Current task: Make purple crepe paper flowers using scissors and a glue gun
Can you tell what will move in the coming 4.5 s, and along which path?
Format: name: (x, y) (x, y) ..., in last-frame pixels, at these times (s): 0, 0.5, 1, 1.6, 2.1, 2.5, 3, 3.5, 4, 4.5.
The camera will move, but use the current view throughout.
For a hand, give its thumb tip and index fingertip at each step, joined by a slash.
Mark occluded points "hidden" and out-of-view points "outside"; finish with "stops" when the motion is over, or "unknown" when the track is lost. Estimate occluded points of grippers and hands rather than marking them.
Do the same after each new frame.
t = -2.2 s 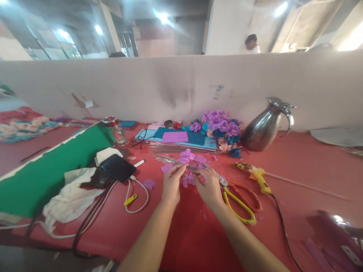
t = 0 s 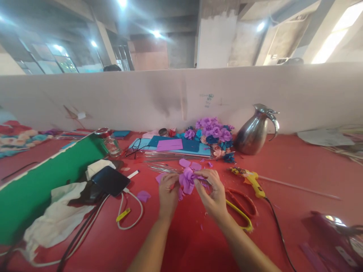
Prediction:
left hand: (180, 182)/(185, 180) (183, 182)/(186, 181) (190, 185)/(191, 182) (189, 183)/(189, 179) (182, 182)/(185, 182) (181, 183)/(186, 180) (187, 183)/(189, 180) (190, 185)/(192, 186) (190, 185)/(190, 184) (182, 179)/(186, 182)
right hand: (197, 181)/(194, 177) (198, 178)/(194, 177) (196, 186)/(191, 179) (198, 184)/(196, 180) (199, 182)/(196, 181) (199, 182)/(195, 183) (200, 181)/(198, 184) (201, 182)/(194, 182) (199, 183)/(195, 184) (199, 181)/(200, 185)

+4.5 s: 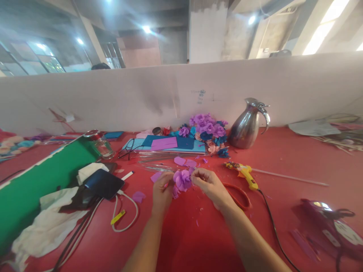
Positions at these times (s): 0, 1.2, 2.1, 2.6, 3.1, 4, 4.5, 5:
right hand: (192, 179)/(193, 183) (188, 182)/(190, 182) (186, 179)/(188, 183) (185, 184)/(185, 185) (189, 180)/(188, 178) (193, 175)/(193, 178) (191, 181)/(189, 183) (197, 174)/(197, 174)

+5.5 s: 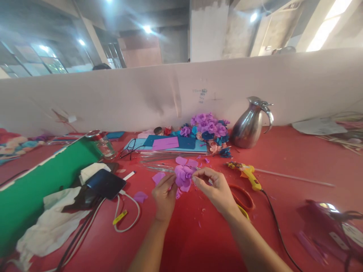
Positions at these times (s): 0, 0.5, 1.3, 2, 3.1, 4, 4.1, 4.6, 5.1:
left hand: (176, 181)/(178, 177) (176, 180)/(179, 176) (181, 180)/(184, 177) (180, 181)/(182, 178) (181, 180)/(185, 178) stops

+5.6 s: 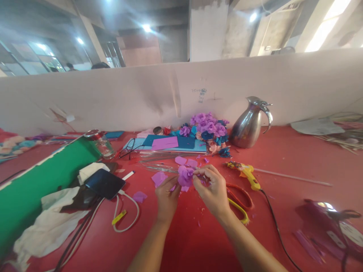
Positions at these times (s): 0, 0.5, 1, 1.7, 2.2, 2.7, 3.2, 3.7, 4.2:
right hand: (197, 177)/(193, 177) (197, 177)/(193, 177) (198, 178)/(194, 177) (195, 178)/(192, 180) (195, 178)/(193, 178) (196, 177)/(192, 176) (196, 180)/(192, 180) (197, 176)/(193, 177) (227, 192)/(223, 189)

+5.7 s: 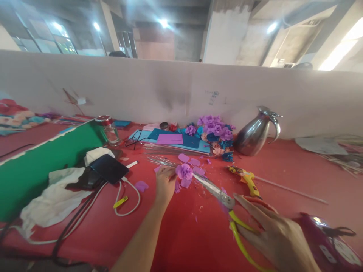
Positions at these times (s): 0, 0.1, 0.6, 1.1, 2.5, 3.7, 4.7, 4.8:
large scissors with yellow and red handles: (234, 206) (234, 204) (235, 201) (239, 201) (243, 198) stops
right hand: (242, 219)/(236, 198) (242, 215)/(235, 195) (246, 210)/(238, 192) (249, 214)/(238, 201) (255, 206)/(247, 191) (261, 203)/(247, 197) (260, 204)/(246, 197) (259, 206)/(245, 197)

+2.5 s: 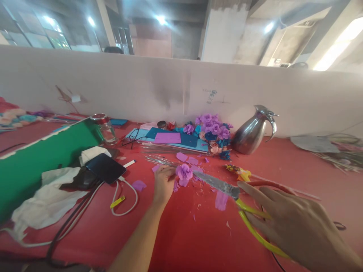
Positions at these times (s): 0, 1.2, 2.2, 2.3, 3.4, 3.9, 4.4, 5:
large scissors with yellow and red handles: (240, 196) (242, 194) (241, 194) (241, 194) hidden (247, 191) (230, 194) (233, 200)
right hand: (252, 204)/(244, 189) (258, 200)/(244, 194) (257, 201)/(243, 195) (256, 204)/(242, 195) unknown

